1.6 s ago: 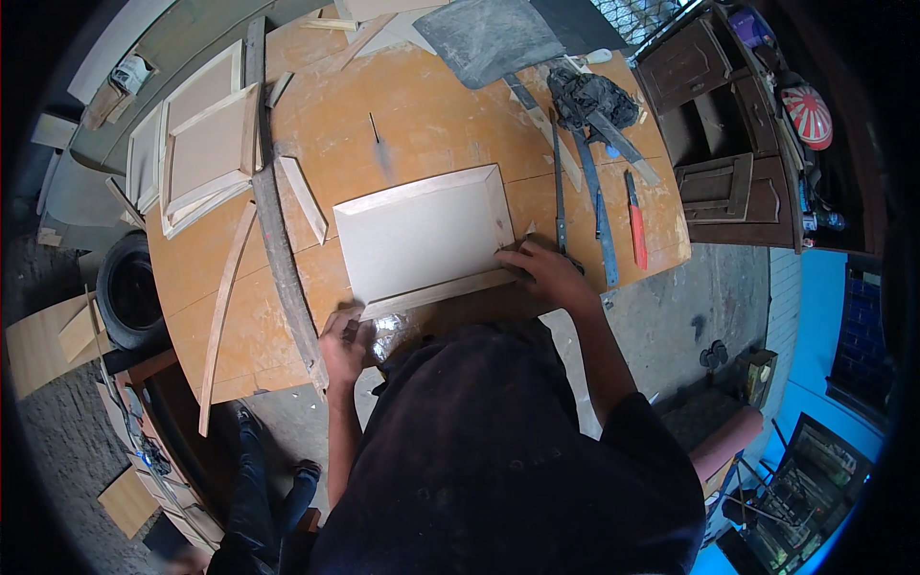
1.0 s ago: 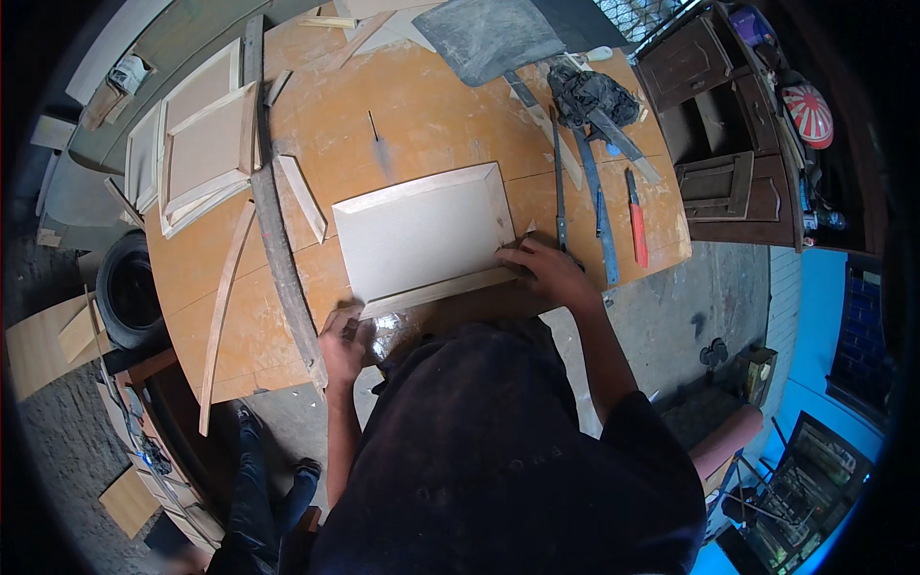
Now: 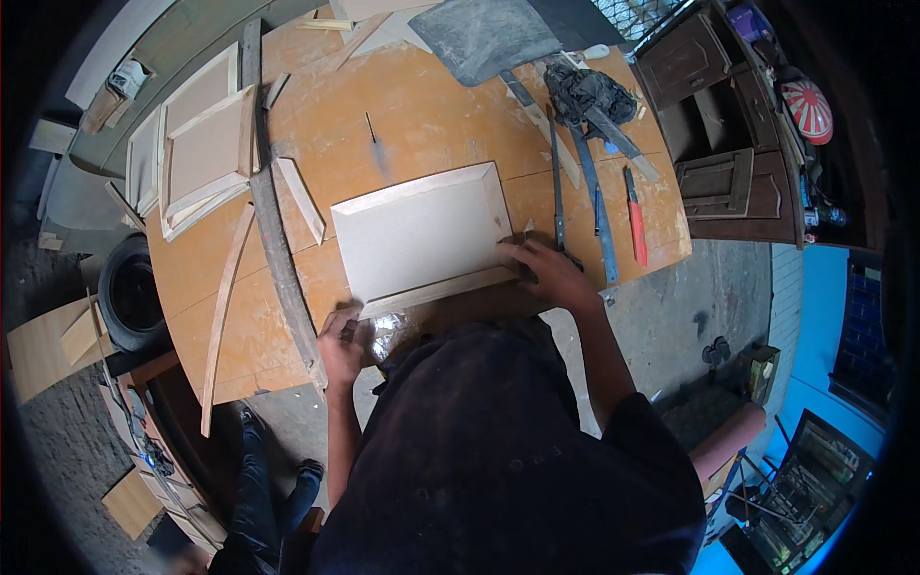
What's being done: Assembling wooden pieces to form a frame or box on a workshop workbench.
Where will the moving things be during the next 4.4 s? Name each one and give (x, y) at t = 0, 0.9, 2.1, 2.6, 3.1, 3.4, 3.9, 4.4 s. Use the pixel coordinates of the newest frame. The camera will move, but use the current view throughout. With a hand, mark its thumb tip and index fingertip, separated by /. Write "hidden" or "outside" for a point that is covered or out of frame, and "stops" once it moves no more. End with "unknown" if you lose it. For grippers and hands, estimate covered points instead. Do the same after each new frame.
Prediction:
short mitered wooden strip: (300, 200) (300, 200) (338, 257) (343, 257) stops
left hand: (363, 324)/(358, 310) (365, 323)/(358, 308) (352, 277)/(333, 273) (357, 275)/(338, 269) stops
right hand: (523, 284)/(502, 245) (520, 285)/(505, 242) (535, 277)/(540, 227) (535, 279)/(541, 230) (530, 279)/(535, 231) (530, 276)/(533, 233) (529, 261)/(533, 229) (530, 254)/(532, 227)

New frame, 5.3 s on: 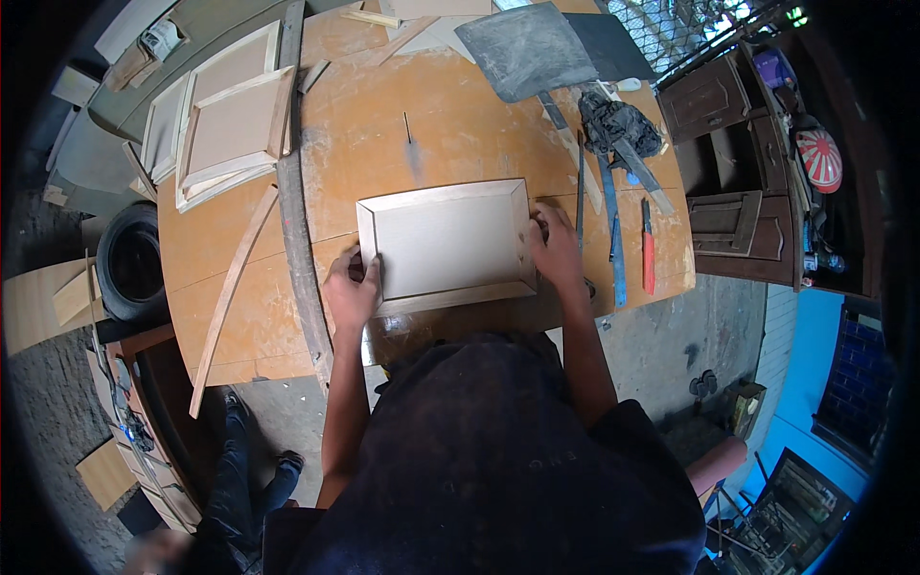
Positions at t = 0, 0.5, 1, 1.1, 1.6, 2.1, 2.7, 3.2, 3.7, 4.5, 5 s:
short mitered wooden strip: (368, 253) (368, 254) (370, 256) (370, 256) (370, 256) (370, 256) (370, 254) (313, 263) (384, 296) (378, 270) (367, 257)
left hand: (374, 261)/(359, 249) (372, 249)/(353, 235) (374, 248)/(358, 234) (374, 248)/(360, 233) (374, 245)/(359, 235) (376, 245)/(357, 234) (377, 253)/(356, 240) (333, 267)/(311, 258) (384, 324)/(374, 302) (372, 280)/(371, 267) (360, 270)/(358, 260)
right hand: (534, 224)/(538, 205) (513, 205)/(526, 175) (503, 205)/(504, 183) (502, 205)/(502, 184) (504, 206)/(502, 184) (504, 205)/(503, 183) (522, 210)/(530, 179) (509, 234)/(516, 207) (383, 272)/(382, 276) (378, 252)/(385, 263) (529, 225)/(524, 231)

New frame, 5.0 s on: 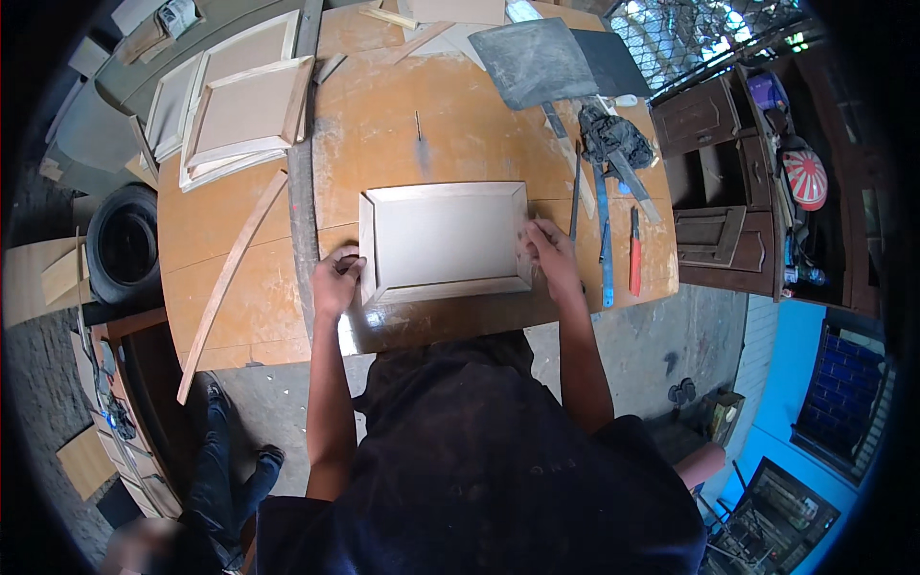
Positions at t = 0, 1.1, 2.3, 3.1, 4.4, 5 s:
left hand: (361, 260)/(359, 251) (383, 261)/(367, 251) (382, 259)/(369, 250) (383, 254)/(370, 247) (386, 254)/(370, 245) (379, 237)/(361, 227)
right hand: (528, 225)/(522, 231) (510, 241)/(508, 242) (429, 256)/(432, 237) (422, 208)/(415, 191) (420, 209)/(413, 190) (489, 193)/(498, 175)

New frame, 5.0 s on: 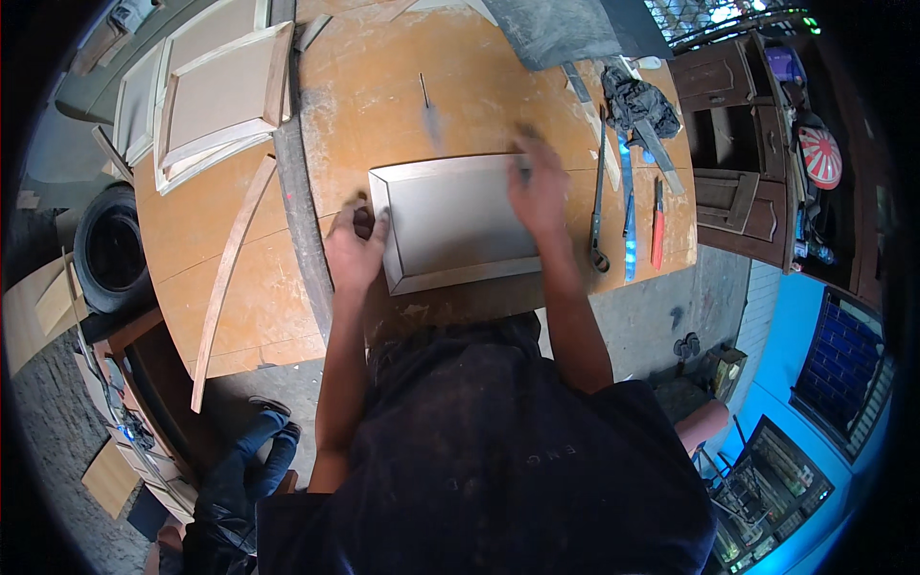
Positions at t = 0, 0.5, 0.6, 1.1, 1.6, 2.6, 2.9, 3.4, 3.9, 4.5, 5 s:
left hand: (385, 216)/(364, 206) (372, 176)/(359, 177) (374, 176)/(361, 177) (376, 180)/(360, 169) (373, 181)/(359, 172) (374, 180)/(364, 170) (373, 176)/(364, 169) (367, 176)/(359, 170) (370, 182)/(363, 167) stops
right hand: (506, 163)/(515, 142) (540, 156)/(547, 156) (539, 156)/(546, 158) (554, 179)/(559, 168) (534, 174)/(545, 148) stops

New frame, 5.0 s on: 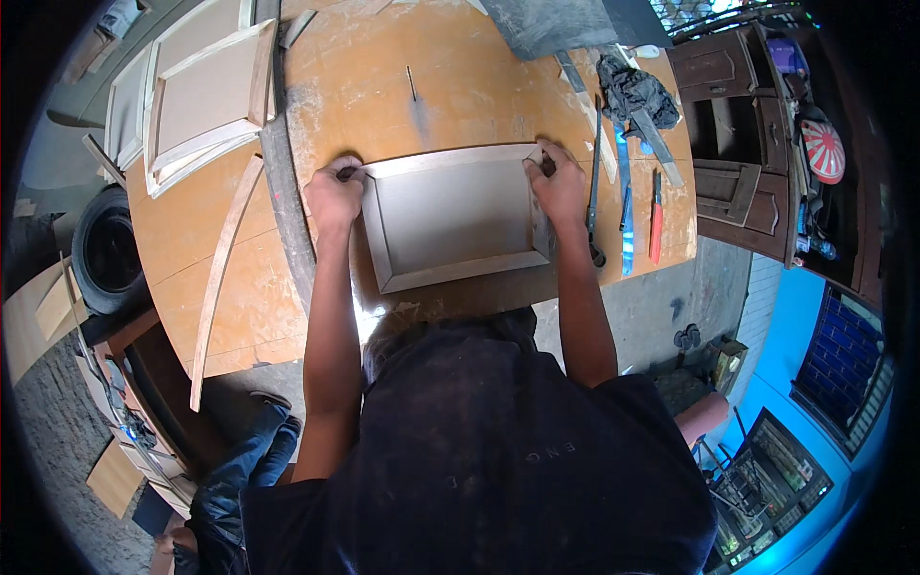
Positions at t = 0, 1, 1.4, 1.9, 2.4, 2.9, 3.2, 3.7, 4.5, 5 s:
left hand: (361, 171)/(355, 162) (354, 213)/(341, 202) (379, 276)/(363, 270) (381, 278)/(367, 270) (387, 282)/(372, 272) (387, 284)/(371, 272) (387, 284)/(371, 273) (384, 292)/(371, 271) stops
right hand: (528, 166)/(541, 143) (546, 183)/(557, 167) (543, 233)/(552, 217) (551, 243)/(554, 230) (530, 231)/(550, 228) (530, 234)/(550, 230) (533, 234)/(550, 230) (543, 260)/(550, 232) (527, 231)/(550, 225) (531, 229)/(550, 222)

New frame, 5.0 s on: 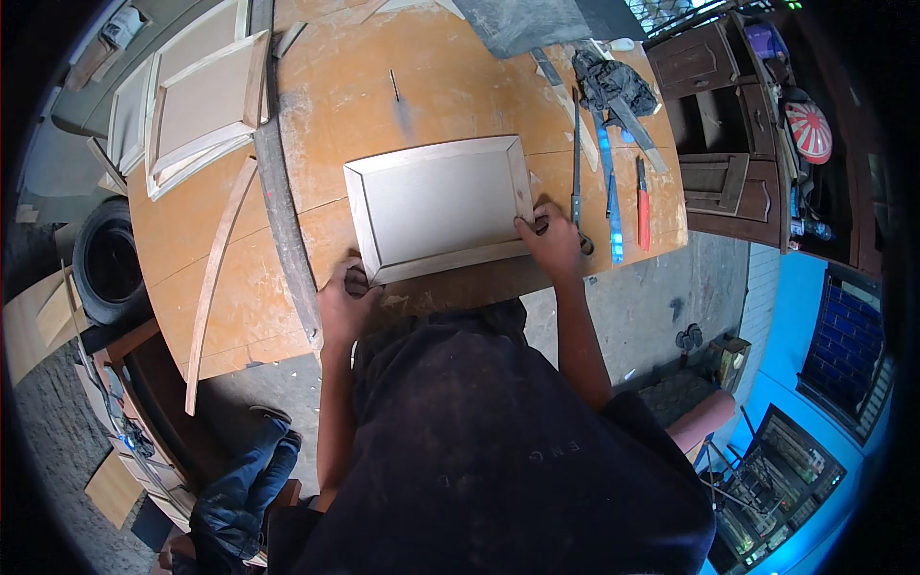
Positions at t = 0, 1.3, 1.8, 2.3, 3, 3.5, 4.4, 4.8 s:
short mitered wooden strip: (362, 226) (362, 226) (362, 225) (345, 220) (345, 193) (362, 200) (350, 220) (349, 223)
short mitered wooden strip with knots: (522, 193) (521, 193) (531, 193) (546, 179) (367, 250) (403, 227) (486, 118) (430, 92)
left hand: (378, 290)/(361, 264) (380, 287)/(361, 262) (373, 225)/(346, 220) (357, 224)/(336, 222) (363, 247)/(369, 229) (408, 264)/(395, 241) (356, 245)/(328, 232) (359, 241)/(327, 229)
right hand: (518, 223)/(536, 216) (517, 222)/(535, 219) (528, 224)/(545, 223) (539, 215)/(554, 215) (385, 249)/(391, 240) (407, 253)/(399, 244) (471, 101)/(473, 101) (423, 92)/(421, 80)

